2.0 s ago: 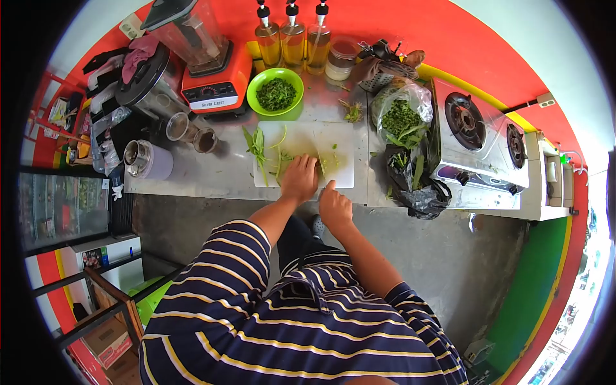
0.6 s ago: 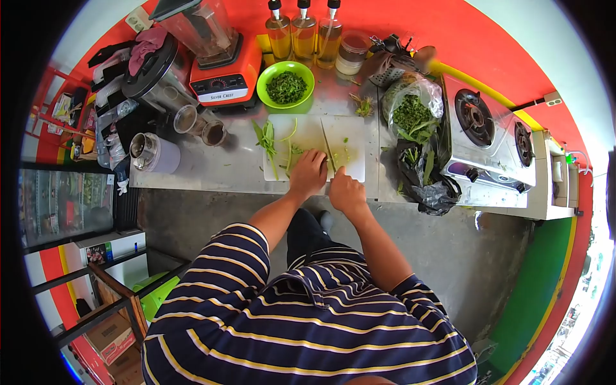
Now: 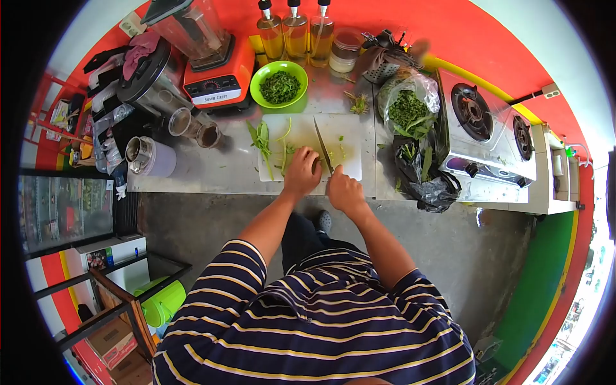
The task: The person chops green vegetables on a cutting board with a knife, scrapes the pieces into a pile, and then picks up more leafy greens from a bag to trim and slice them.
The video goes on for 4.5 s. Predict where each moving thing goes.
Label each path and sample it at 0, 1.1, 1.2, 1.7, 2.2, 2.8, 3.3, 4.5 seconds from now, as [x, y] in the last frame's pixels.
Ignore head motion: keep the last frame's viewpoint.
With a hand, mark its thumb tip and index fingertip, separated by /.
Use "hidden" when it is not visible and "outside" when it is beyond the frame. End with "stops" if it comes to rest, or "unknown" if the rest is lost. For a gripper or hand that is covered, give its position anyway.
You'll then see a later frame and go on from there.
kitchen knife: [324, 150] [324, 153] [324, 154] [322, 153] [321, 151] [320, 150] [319, 150] [355, 151]
left hand: [318, 161]/[317, 154] [315, 159]/[315, 161] [313, 158]/[314, 159] [315, 159]/[315, 160] [317, 157]/[317, 158] [316, 157]/[315, 158] [314, 158]/[313, 158] [284, 162]/[280, 158]
right hand: [332, 179]/[340, 176] [332, 183]/[339, 179] [335, 183]/[341, 177] [331, 183]/[337, 179] [331, 180]/[335, 174] [325, 179]/[332, 171] [325, 180]/[331, 173] [359, 180]/[370, 177]

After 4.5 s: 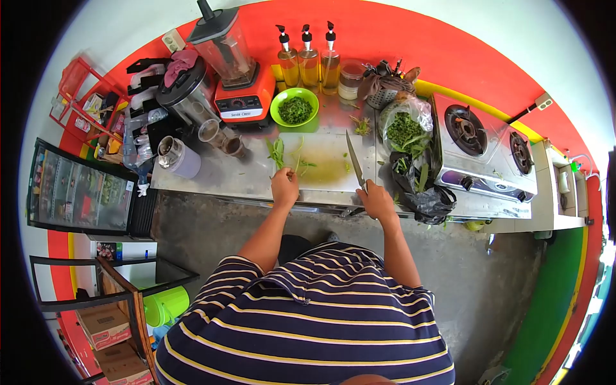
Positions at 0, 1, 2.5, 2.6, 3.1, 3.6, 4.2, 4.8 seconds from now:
kitchen knife: [355, 164] [335, 171] [333, 169] [332, 166] [330, 162] [328, 165] stops
long green vegetable stem: [279, 172] [320, 176] stops
left hand: [295, 172]/[292, 169] [312, 179]/[317, 176] [306, 178]/[314, 177] [307, 179]/[314, 177] [306, 179]/[313, 178] [307, 181]/[313, 177] [306, 180]/[312, 176] [306, 180]/[308, 181]
right hand: [358, 188]/[368, 187] [338, 192]/[347, 192] [336, 200]/[346, 190] [338, 195]/[347, 184] [336, 189]/[342, 181] [331, 192]/[338, 181] [331, 186]/[338, 178] [328, 193]/[336, 181]

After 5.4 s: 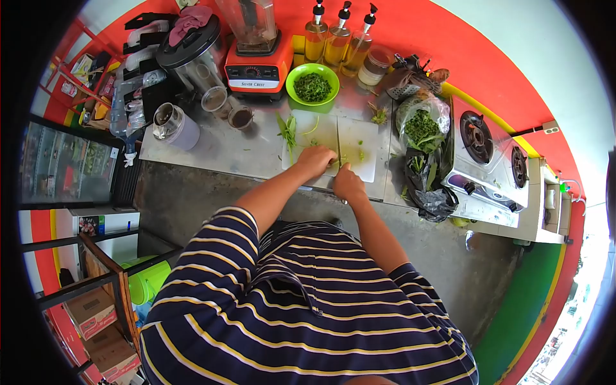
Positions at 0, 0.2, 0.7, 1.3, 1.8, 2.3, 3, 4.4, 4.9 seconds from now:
kitchen knife: [340, 150] [338, 149] [337, 148] [335, 148] [334, 152] [331, 152] [330, 151] [324, 148] [321, 149]
right hand: [339, 175]/[347, 168] [339, 173]/[345, 167] [339, 176]/[345, 169] [338, 178]/[344, 169] [336, 185]/[342, 175] [336, 185]/[342, 176] [333, 182]/[339, 173] stops

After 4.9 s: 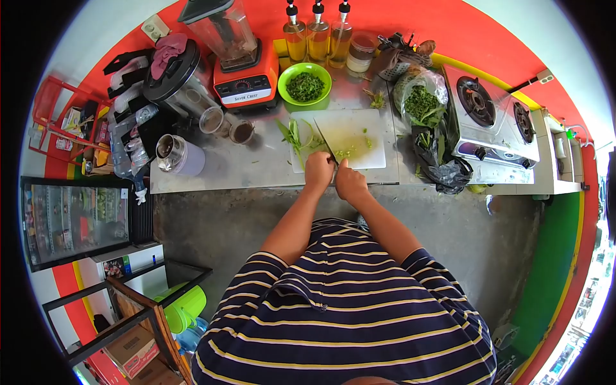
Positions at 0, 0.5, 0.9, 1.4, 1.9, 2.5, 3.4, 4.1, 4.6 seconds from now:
kitchen knife: [327, 145] [356, 143] [356, 144] [347, 140] [341, 148] [364, 134] [352, 132] [361, 146] [359, 138]
curved pale green stem: [310, 132] [310, 132] [310, 132] [310, 132] [310, 132] [309, 129] [341, 152] [338, 144] [351, 152]
left hand: [331, 158]/[329, 158] [332, 158]/[329, 158] [346, 151]/[343, 150] [345, 150]/[344, 149] [314, 141]/[317, 139] [301, 144]/[299, 140] [326, 151]/[325, 147] [332, 149]/[334, 142] [343, 154]/[347, 152]
right hand: [343, 177]/[346, 167] [361, 171]/[368, 163] [358, 169]/[367, 165] [354, 168]/[359, 159] [346, 174]/[355, 168] [367, 164]/[373, 157] [362, 154]/[365, 157] [373, 169]/[372, 168] [363, 157]/[368, 157]

